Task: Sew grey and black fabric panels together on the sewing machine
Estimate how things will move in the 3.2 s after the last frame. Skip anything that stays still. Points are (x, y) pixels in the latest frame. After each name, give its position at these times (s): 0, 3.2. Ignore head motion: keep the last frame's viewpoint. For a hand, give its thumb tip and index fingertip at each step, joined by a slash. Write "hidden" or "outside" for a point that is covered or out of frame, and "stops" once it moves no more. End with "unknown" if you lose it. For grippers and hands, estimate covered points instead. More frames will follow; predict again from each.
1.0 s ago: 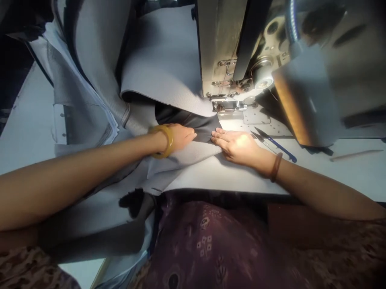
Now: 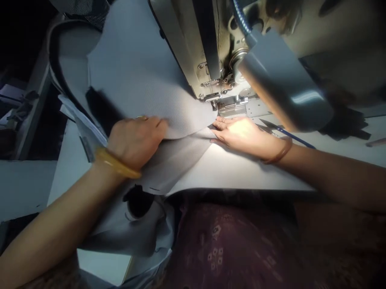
left hand: (157, 127)/(161, 134) (212, 131)/(212, 132)
right hand: (214, 136)/(213, 130) (217, 123)/(216, 129)

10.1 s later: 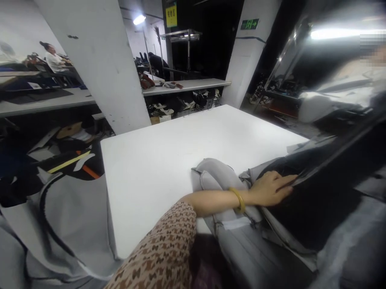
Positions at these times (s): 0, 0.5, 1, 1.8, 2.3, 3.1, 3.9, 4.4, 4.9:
grey and black fabric cover with orange stripe: (302, 209) (222, 152) (254, 146) (252, 181) (255, 179) (263, 184) (255, 189) (262, 183) (253, 182)

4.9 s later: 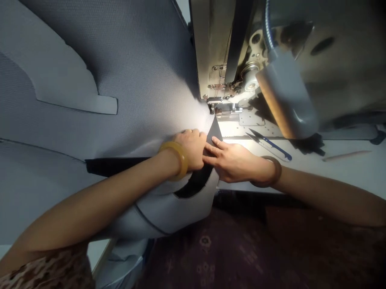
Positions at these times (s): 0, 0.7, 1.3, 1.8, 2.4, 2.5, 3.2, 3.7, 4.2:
grey and black fabric cover with orange stripe: (124, 124) (115, 110) (104, 106) (111, 111) (128, 110) (128, 110) (127, 108) (124, 103) (130, 98)
left hand: (199, 153)/(200, 144) (204, 148)/(205, 144) (207, 145)/(207, 149) (198, 154)/(200, 151) (209, 154)/(209, 143) (208, 154)/(209, 147) (208, 155)/(209, 157) (209, 143)/(207, 148) (208, 134)/(208, 138)
right hand: (213, 164)/(199, 153) (203, 165)/(197, 154) (209, 154)/(205, 155) (207, 168)/(206, 164) (206, 167)/(203, 166) (207, 166)/(203, 165) (208, 163)/(204, 162) (207, 153)/(203, 151) (206, 145)/(200, 142)

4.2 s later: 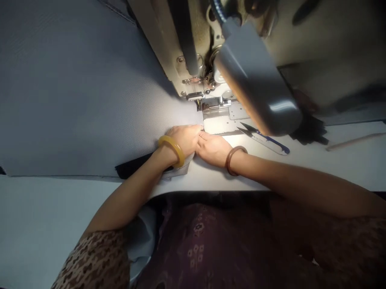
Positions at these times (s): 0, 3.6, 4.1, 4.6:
grey and black fabric cover with orange stripe: (106, 104) hidden (84, 128) (86, 124)

